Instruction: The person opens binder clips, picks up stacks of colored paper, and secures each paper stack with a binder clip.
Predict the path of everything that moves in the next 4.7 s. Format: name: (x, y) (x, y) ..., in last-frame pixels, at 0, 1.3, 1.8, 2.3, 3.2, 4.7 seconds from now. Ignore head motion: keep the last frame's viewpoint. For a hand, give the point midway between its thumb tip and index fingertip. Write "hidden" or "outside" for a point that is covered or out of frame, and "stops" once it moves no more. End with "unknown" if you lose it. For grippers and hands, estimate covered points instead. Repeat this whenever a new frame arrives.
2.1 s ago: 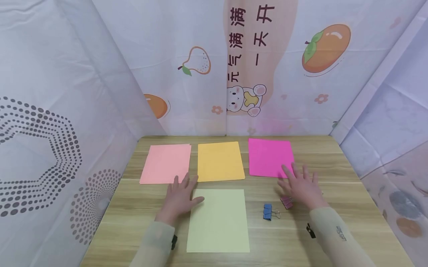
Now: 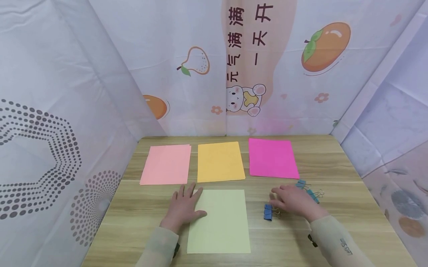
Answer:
right hand: (270, 200) (274, 219) (278, 219) (279, 215) (277, 212) (275, 209)

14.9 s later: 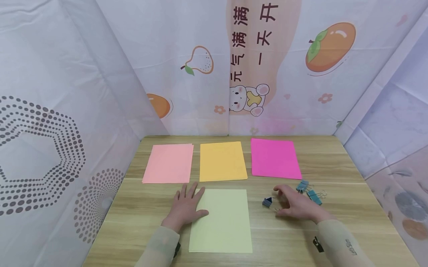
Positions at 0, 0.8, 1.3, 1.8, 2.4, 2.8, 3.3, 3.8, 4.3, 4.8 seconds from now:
right hand: (275, 203) (271, 207) (270, 209) (270, 211) (270, 212) (270, 212) (269, 214) (269, 214) (270, 210) (270, 210)

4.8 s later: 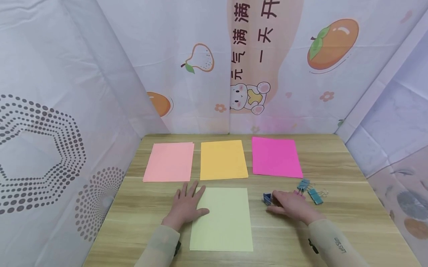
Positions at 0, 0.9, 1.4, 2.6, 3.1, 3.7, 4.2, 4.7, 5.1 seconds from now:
pale yellow paper stack: (221, 218) (221, 218) (221, 218) (222, 217) (224, 219) (224, 219) (225, 215) (229, 209) (230, 207)

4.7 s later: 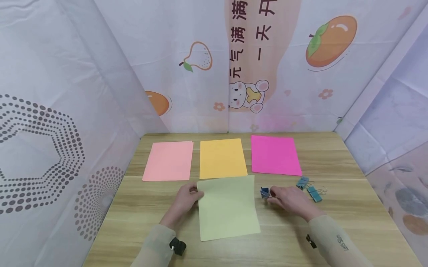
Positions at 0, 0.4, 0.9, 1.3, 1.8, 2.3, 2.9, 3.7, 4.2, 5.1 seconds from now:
pale yellow paper stack: (228, 207) (229, 205) (232, 206) (233, 206) (234, 207) (235, 208) (236, 206) (238, 207) (240, 207) (237, 209)
left hand: (201, 194) (202, 193) (205, 192) (206, 192) (206, 193) stops

